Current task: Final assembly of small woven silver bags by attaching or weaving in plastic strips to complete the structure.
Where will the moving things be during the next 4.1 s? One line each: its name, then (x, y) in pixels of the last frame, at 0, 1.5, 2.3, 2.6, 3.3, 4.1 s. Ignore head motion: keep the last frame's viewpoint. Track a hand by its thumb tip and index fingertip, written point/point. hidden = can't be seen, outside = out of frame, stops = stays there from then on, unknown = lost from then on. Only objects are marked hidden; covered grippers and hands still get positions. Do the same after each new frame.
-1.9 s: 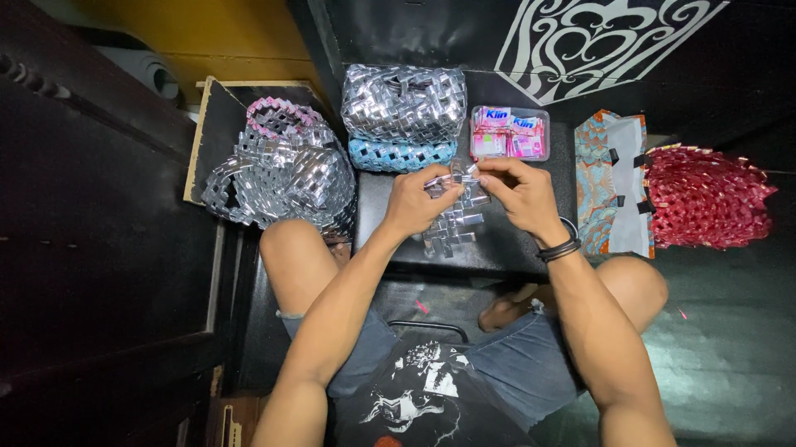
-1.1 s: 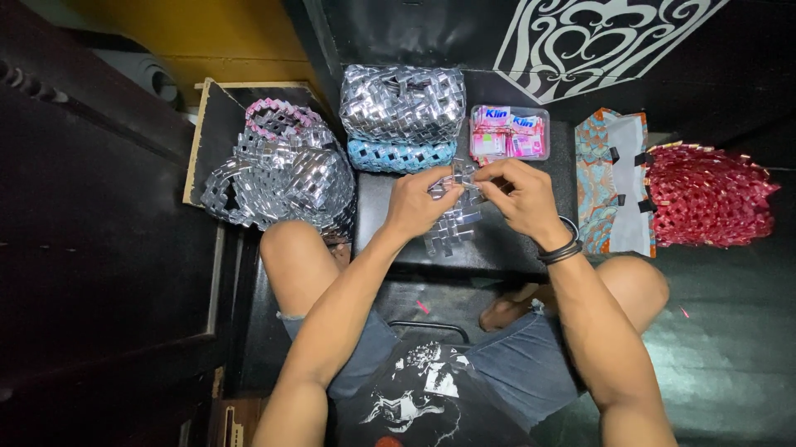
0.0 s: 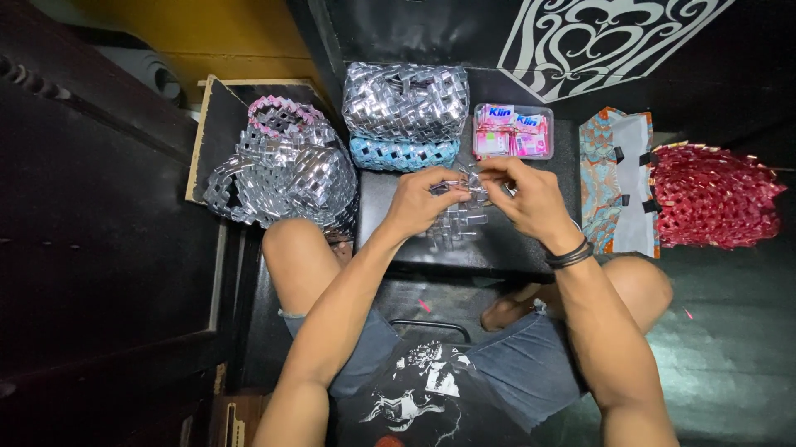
small woven silver strip panel: (458, 210) (462, 212) (474, 219) (474, 219) (476, 215) (469, 217)
right hand: (487, 181)/(480, 165) (476, 197)/(475, 192) (486, 178)/(482, 180) (486, 178)/(482, 182) (480, 184)/(477, 182) (480, 185)/(479, 185)

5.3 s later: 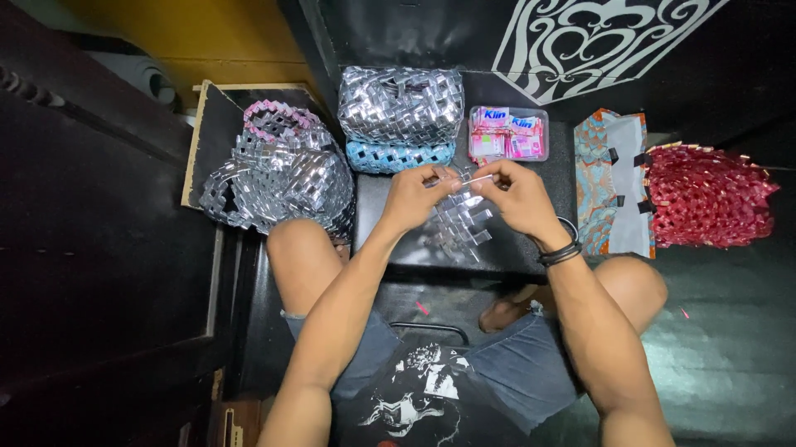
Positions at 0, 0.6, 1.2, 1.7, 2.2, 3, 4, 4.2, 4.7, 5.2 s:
small woven silver strip panel: (459, 217) (460, 214) (460, 215) (455, 220) (387, 190) (375, 178) (396, 182) (412, 185) (434, 199) (438, 200)
folded silver plastic strip: hidden hidden hidden hidden hidden hidden (428, 91) (456, 109) (473, 141) (469, 144)
left hand: (461, 185)/(456, 180) (462, 181)/(453, 176) (462, 188)/(452, 178) (455, 191)/(445, 182) (382, 157)/(374, 148) (373, 154)/(368, 145) (397, 152)/(392, 150) (412, 156)/(408, 154) (437, 169)/(429, 162) (438, 172)/(433, 166)
right hand: (473, 189)/(475, 177) (482, 171)/(485, 153) (471, 181)/(474, 175) (477, 166)/(472, 177) (410, 108)/(410, 111) (394, 102)/(400, 104) (439, 99)/(436, 84) (463, 125)/(460, 104) (482, 157)/(486, 135) (475, 158)/(479, 142)

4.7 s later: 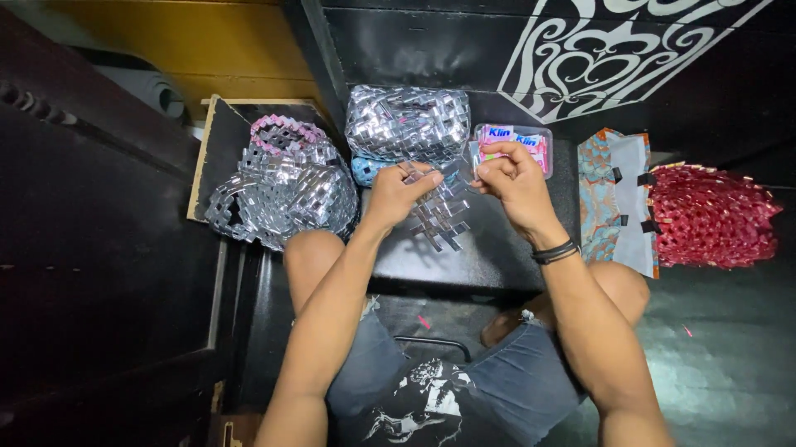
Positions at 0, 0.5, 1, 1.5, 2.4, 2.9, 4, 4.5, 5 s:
small woven silver strip panel: (437, 211) (440, 212) (438, 213) (439, 214) (446, 212) (443, 231) (440, 232) (443, 244) (444, 245)
folded silver plastic strip: (474, 155) (470, 158) (469, 157) (465, 162) (456, 181) (458, 189) hidden hidden hidden
left hand: (439, 182)/(431, 175) (440, 185)/(435, 179) (440, 185)/(435, 184) (442, 190)/(436, 190) (448, 186)/(445, 179) (451, 192)/(445, 178) (446, 214)/(452, 194) (453, 212)/(454, 203) (455, 215)/(448, 205)
right hand: (483, 170)/(487, 149) (476, 172)/(480, 156) (478, 172)/(482, 155) (472, 175)/(472, 163) (455, 199)/(467, 182) (460, 198)/(459, 191) (459, 202)/(459, 202) stops

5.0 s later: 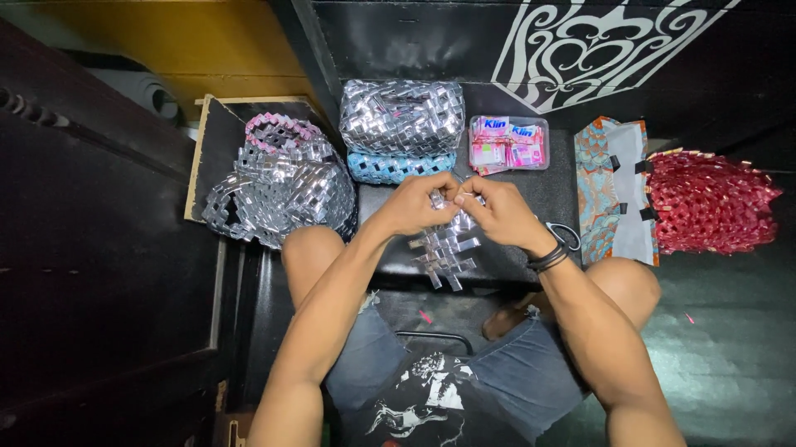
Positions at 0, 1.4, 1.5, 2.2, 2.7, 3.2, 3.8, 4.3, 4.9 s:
small woven silver strip panel: (445, 242) (456, 212) (455, 213) (454, 210) (453, 210) (454, 210) (453, 207) (453, 206) (457, 216)
left hand: (456, 212)/(449, 203) (452, 187)/(451, 179) (453, 184)/(453, 177) (452, 179)/(452, 176) (449, 178)/(451, 177) (451, 179)/(452, 180) (450, 176)/(452, 176) (447, 176)/(449, 178) (453, 179)/(455, 181)
right hand: (463, 202)/(463, 203) (465, 182)/(464, 181) (464, 180)/(462, 181) (462, 180)/(462, 180) (463, 180)/(463, 180) (461, 179)/(462, 181) (462, 180)/(461, 182) (461, 180)/(461, 181) (457, 187)/(459, 187)

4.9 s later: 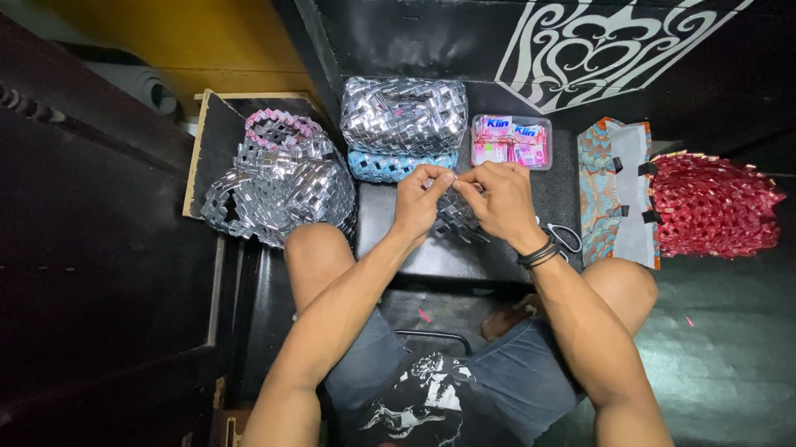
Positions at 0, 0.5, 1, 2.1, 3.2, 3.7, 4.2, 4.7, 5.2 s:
left hand: (454, 177)/(456, 179) (465, 191)/(453, 173) (462, 189)/(451, 178) (469, 211)/(460, 191) (456, 202)/(453, 197) (458, 203)/(448, 186) (466, 209)/(463, 195) (464, 209)/(457, 203) (461, 208)/(456, 203)
right hand: (458, 185)/(460, 185) (465, 182)/(469, 174) (471, 189)/(469, 179) (473, 190)/(472, 191) (474, 199)/(474, 192) (470, 198)/(468, 190) (473, 197)/(469, 196) (470, 199)/(468, 197) (476, 202)/(472, 195)

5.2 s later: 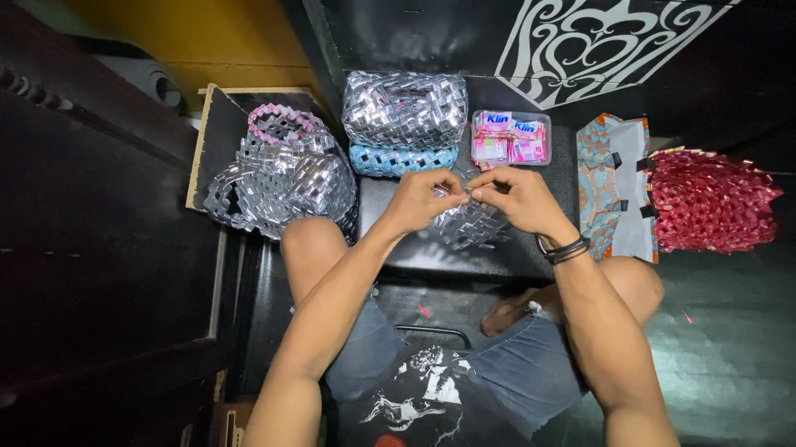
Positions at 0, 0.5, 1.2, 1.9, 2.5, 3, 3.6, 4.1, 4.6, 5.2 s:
small woven silver strip panel: (469, 215) (465, 217) (469, 220) (475, 226) (475, 226) (465, 234) (461, 221) stops
left hand: (463, 202)/(458, 197) (461, 196)/(455, 190) (470, 206)/(465, 192) (471, 202)/(470, 192) (465, 196)/(463, 190) (463, 191)/(461, 188) (458, 187)/(458, 180) (456, 182)/(454, 176) (454, 184)/(454, 179) (460, 178)/(457, 173)
right hand: (479, 197)/(474, 189) (472, 188)/(476, 175) (476, 198)/(471, 193) (474, 185)/(471, 184) (477, 192)/(473, 181) (473, 185)/(478, 174) (476, 185)/(482, 167) (475, 185)/(482, 166) stops

